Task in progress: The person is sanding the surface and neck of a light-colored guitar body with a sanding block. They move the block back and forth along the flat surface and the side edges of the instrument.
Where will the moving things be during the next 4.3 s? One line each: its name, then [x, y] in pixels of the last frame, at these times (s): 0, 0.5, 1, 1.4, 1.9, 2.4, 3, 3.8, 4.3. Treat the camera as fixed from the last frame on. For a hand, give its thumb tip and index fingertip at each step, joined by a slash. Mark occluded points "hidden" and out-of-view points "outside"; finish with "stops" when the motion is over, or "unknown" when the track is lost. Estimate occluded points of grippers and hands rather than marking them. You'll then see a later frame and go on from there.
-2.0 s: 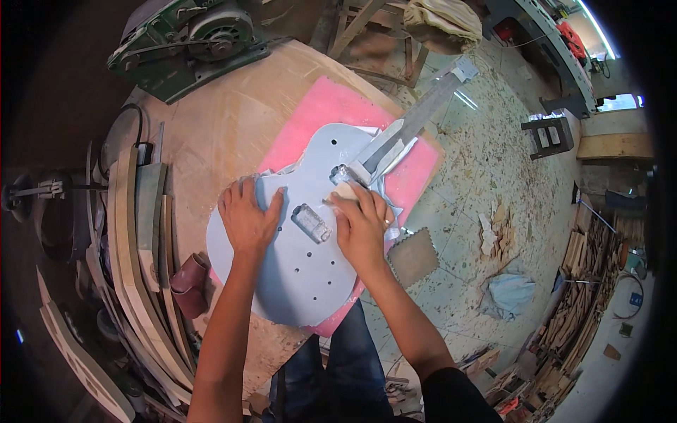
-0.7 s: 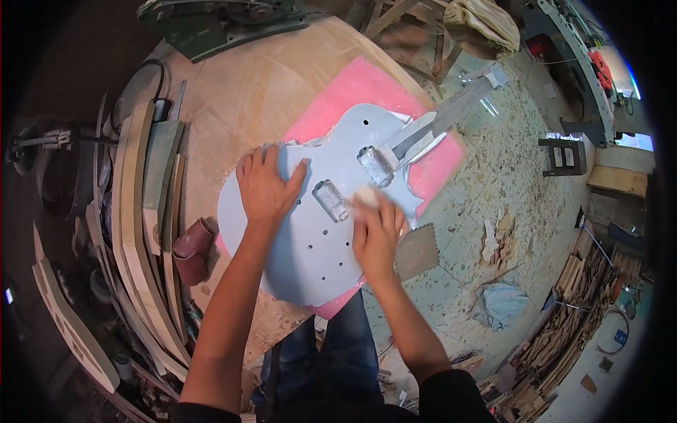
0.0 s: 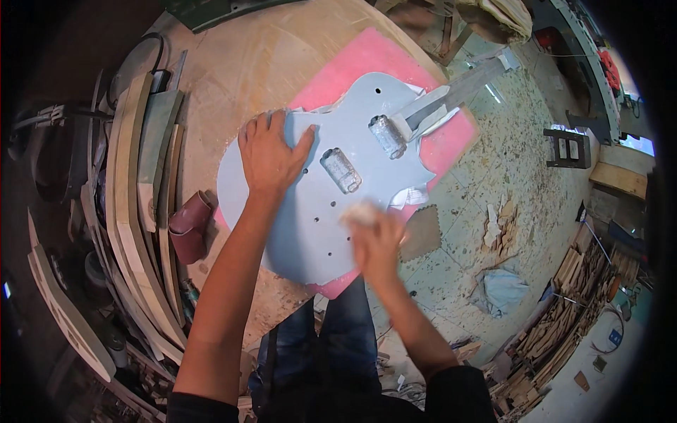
wooden sanding block wrapped in sandpaper: [361, 216] [353, 220] [348, 227] [332, 254] [350, 224] [411, 281] [429, 295] [297, 317] [353, 305]
left hand: [309, 131]/[281, 113] [313, 128]/[284, 111] [314, 129]/[285, 112] [312, 130]/[284, 113] [314, 126]/[286, 109] [381, 261]/[381, 225] [286, 226]/[264, 198] [280, 324]/[269, 313] [326, 316]/[316, 295]
right hand: [356, 234]/[350, 221] [348, 237]/[342, 222] [345, 244]/[339, 231] [333, 266]/[327, 254] [340, 240]/[340, 224] [403, 292]/[407, 281] [431, 294]/[435, 280] [294, 301]/[281, 291] [351, 283]/[327, 288]

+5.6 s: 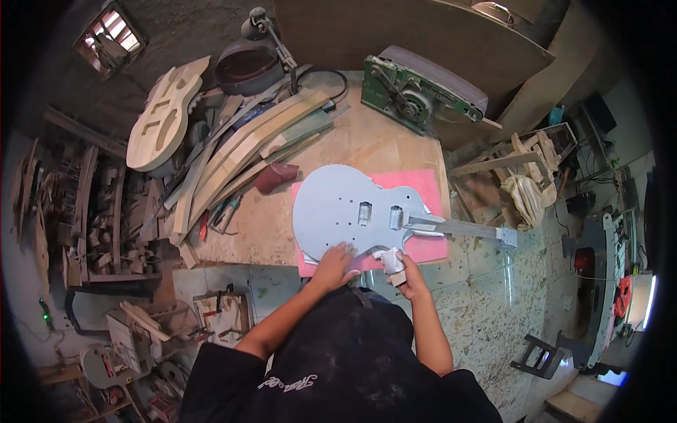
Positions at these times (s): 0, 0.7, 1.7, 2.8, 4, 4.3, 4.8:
wooden sanding block wrapped in sandpaper: [392, 265] [406, 280] [383, 270] [380, 242] [350, 262] [365, 258] [356, 259]
left hand: [356, 272]/[354, 250] [334, 249]/[313, 224] [355, 253]/[334, 215] [333, 258]/[311, 209] [332, 258]/[310, 208] unknown
right hand: [397, 253]/[386, 254] [412, 267]/[401, 268] [385, 264]/[380, 263] [369, 252]/[373, 241] [354, 263]/[356, 253] [356, 264]/[359, 255] [348, 265]/[350, 257]

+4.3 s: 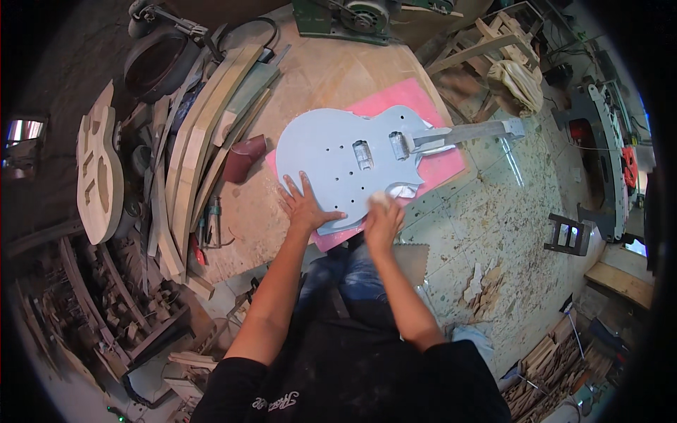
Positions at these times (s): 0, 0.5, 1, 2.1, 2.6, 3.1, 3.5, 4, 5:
wooden sanding block wrapped in sandpaper: [378, 201] [368, 206] [390, 182] [390, 183] [369, 210] [381, 194] [386, 185] [382, 196] [387, 183]

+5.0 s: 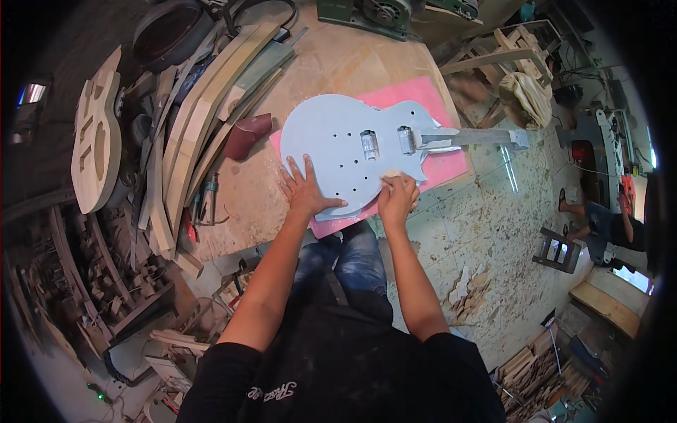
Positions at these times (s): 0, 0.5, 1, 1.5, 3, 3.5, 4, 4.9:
wooden sanding block wrapped in sandpaper: [391, 177] [377, 193] [375, 194] [394, 175] [392, 178] [366, 201] [375, 194] [474, 217]
right hand: [379, 194]/[379, 187] [373, 203]/[374, 195] [371, 203]/[372, 196] [381, 191]/[383, 185] [381, 192]/[383, 187] [367, 209]/[369, 202] [373, 204]/[373, 197] [466, 219]/[470, 217]

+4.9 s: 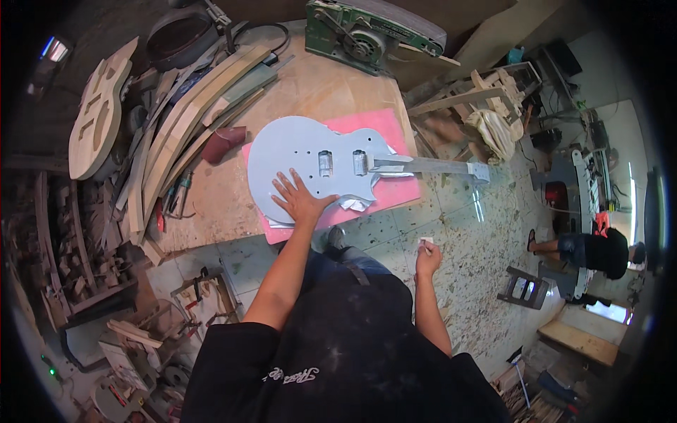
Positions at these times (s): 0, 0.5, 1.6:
wooden sanding block wrapped in sandpaper: [426, 245] [437, 224] [350, 229]
left hand: [335, 201]/[285, 173] [321, 202]/[287, 187] [341, 235]/[327, 218]
right hand: [418, 246]/[422, 245] [431, 224]/[432, 222] [356, 216]/[340, 214]

